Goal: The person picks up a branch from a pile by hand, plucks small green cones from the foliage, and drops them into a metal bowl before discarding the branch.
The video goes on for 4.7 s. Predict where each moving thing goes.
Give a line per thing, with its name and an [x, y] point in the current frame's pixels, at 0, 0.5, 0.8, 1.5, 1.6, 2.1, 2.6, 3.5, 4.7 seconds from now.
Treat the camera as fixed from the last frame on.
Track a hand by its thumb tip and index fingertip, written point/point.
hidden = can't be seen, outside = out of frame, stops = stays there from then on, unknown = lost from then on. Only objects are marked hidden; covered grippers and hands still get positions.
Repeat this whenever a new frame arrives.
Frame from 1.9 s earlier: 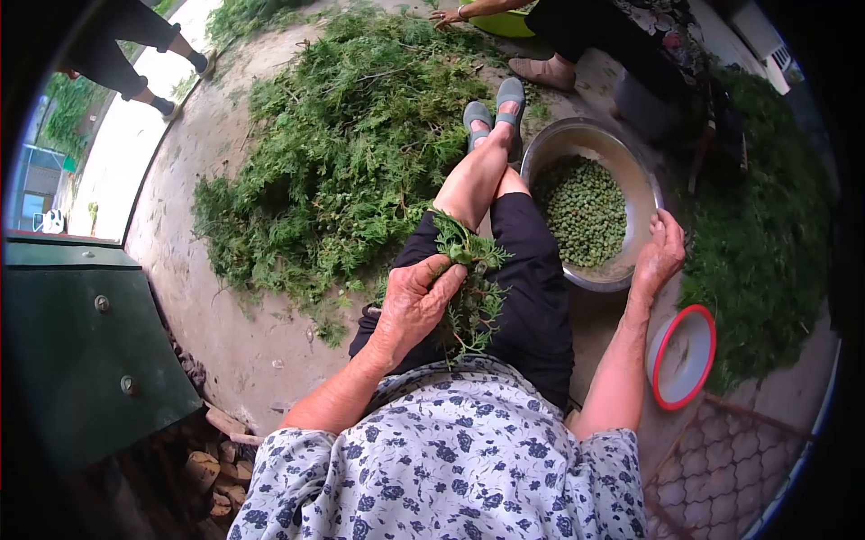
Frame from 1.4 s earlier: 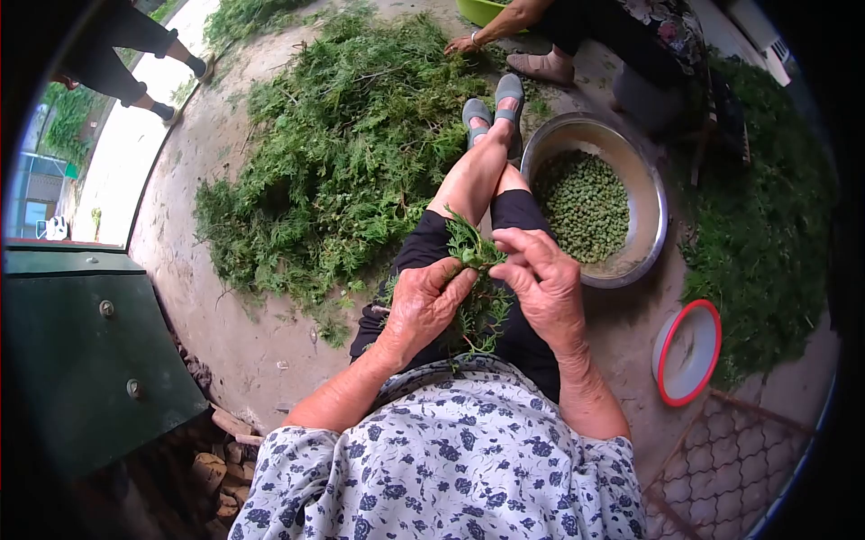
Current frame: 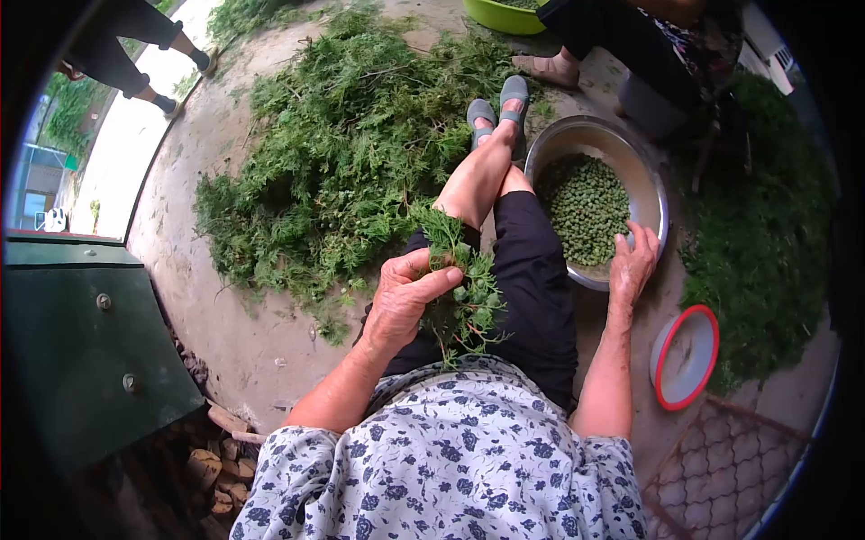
cypress branch: [462, 281] [466, 283] [467, 284] [457, 278] [457, 277] [459, 276] [454, 280] [454, 269] [452, 266]
left hand: [457, 272]/[462, 261] [460, 270]/[458, 284] [464, 276]/[461, 291] [446, 256]/[450, 257] [447, 256]/[449, 256] [460, 270]/[453, 269] [466, 282]/[460, 287] [462, 278]/[447, 241] [460, 287]/[460, 275]
right hand: [624, 239]/[636, 224] [594, 230]/[589, 227] [480, 270]/[474, 268] [490, 272]/[476, 251] [488, 273]/[471, 252] [481, 273]/[468, 260] [473, 278]/[470, 264] [612, 223]/[607, 220] [479, 273]/[480, 262]

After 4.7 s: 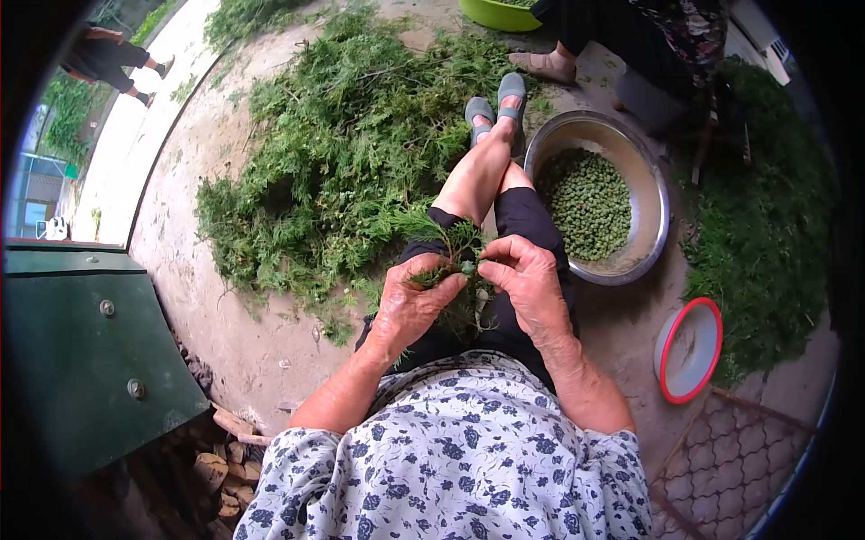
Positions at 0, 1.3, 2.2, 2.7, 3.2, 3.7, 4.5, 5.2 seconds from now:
cypress branch: [453, 262] [452, 262] [455, 269] [455, 270] [453, 267] [456, 261] [443, 251] [431, 244]
small green cone: hidden hidden hidden hidden hidden hidden [468, 254] [580, 212]
left hand: [461, 283]/[461, 270] [460, 283]/[458, 270] [466, 276]/[463, 266] [461, 269]/[460, 260] [457, 264]/[457, 257] [452, 262]/[451, 245] [453, 257]/[445, 242] [412, 227]/[397, 219]
right hand: [480, 268]/[481, 257] [470, 275]/[471, 261] [482, 269]/[486, 257] [487, 268]/[483, 245] [553, 230]/[556, 219] [643, 216]/[647, 200] [473, 268]/[477, 246] [578, 221]/[588, 206]

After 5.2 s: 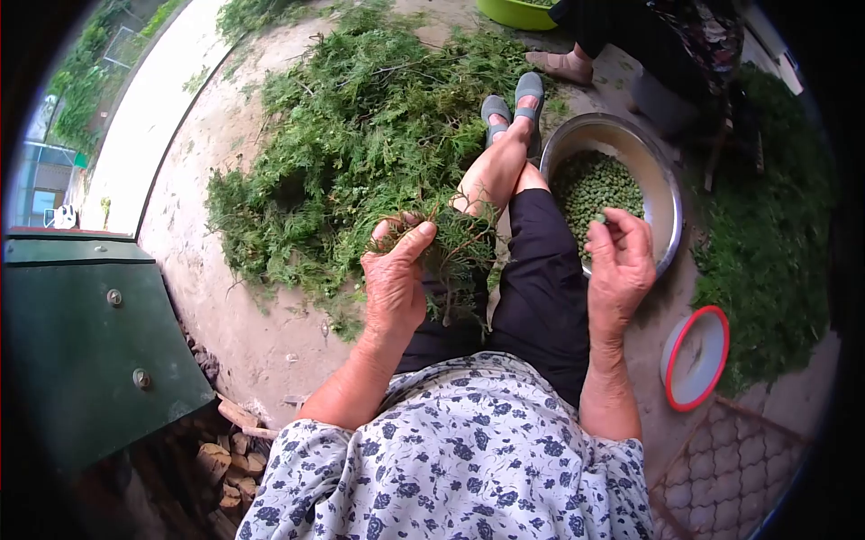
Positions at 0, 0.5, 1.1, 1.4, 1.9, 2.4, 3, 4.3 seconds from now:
cypress branch: [449, 246] [456, 243] [497, 217] [485, 210] [476, 205] [562, 290] hidden hidden
left hand: [429, 228]/[414, 220] [423, 213]/[414, 215] [405, 234]/[412, 227] [460, 261]/[463, 247] [453, 250]/[459, 249] [517, 245]/[513, 244] [350, 226]/[355, 222] [431, 195]/[416, 186]
right hand: [596, 228]/[607, 214] [495, 274]/[497, 255] [511, 234]/[506, 225] [490, 235]/[486, 224] [502, 237]/[497, 226] [491, 298]/[484, 294] [489, 292]/[482, 289] [466, 205]/[461, 200]

